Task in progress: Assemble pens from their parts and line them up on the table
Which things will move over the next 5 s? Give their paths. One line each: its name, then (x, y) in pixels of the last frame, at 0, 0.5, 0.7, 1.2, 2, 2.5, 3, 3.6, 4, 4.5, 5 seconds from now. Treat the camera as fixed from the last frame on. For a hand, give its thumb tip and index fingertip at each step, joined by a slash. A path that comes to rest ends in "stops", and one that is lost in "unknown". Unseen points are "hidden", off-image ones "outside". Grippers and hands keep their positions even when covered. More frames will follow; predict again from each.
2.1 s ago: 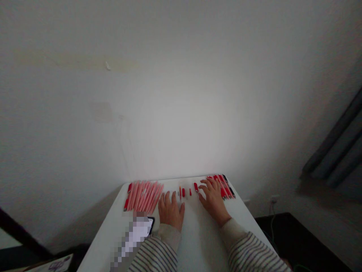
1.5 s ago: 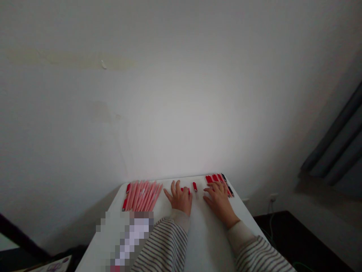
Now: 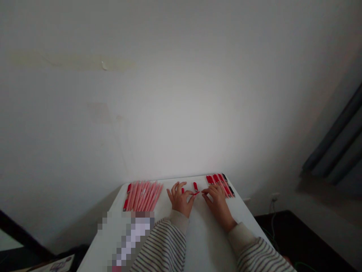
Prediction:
red pen top with clip: (195, 186) (195, 186) (195, 186) (195, 186) (195, 186) (195, 186) (195, 186) (195, 186) (195, 186) (201, 190) (203, 190)
right hand: (204, 194)/(202, 193) (204, 194)/(202, 194) (204, 194)/(202, 194) (203, 196)/(200, 193) (202, 195)/(202, 195) (203, 194)/(203, 195) (203, 194)/(202, 194) (205, 190)/(200, 187) (199, 191)/(193, 187) (202, 190)/(199, 189) (204, 189)/(201, 187)

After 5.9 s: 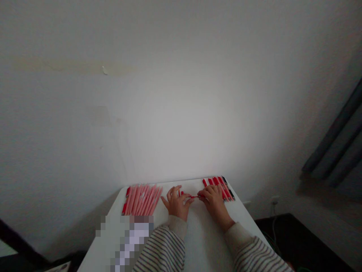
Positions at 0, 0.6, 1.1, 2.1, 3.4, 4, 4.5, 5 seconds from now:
clear pen barrel: hidden hidden hidden (187, 195) (190, 196) (193, 197) stops
left hand: (191, 200)/(191, 197) (191, 200)/(191, 197) (190, 201)/(192, 195) (187, 198)/(188, 193) (185, 199)/(185, 194) (186, 202)/(185, 199) (186, 202)/(187, 201) (181, 197)/(182, 197)
right hand: (200, 197)/(198, 195) (200, 197)/(198, 195) (200, 197)/(199, 195) (205, 192)/(205, 190) (202, 196)/(200, 194) (201, 198)/(199, 196) (201, 199)/(201, 199) (203, 194)/(202, 193)

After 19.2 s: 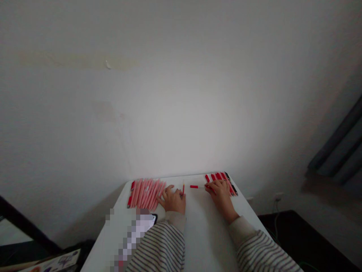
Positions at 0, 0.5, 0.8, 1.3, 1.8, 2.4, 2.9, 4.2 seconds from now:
red ink refill: (183, 190) (187, 189) (184, 185) (183, 186) (183, 187) (183, 188) (187, 190) (192, 190)
left hand: (182, 195)/(181, 194) (181, 194)/(182, 194) (178, 190)/(179, 190) (175, 191)/(177, 190) (174, 190)/(177, 190) (173, 189)/(177, 189) (179, 190)/(182, 191) (186, 192)/(188, 190)
right hand: (206, 187)/(205, 186) (206, 188)/(205, 186) (208, 187)/(207, 185) (211, 186)/(210, 183) (213, 186)/(210, 183) (214, 185)/(210, 183) (207, 187)/(205, 186) (206, 187)/(204, 186)

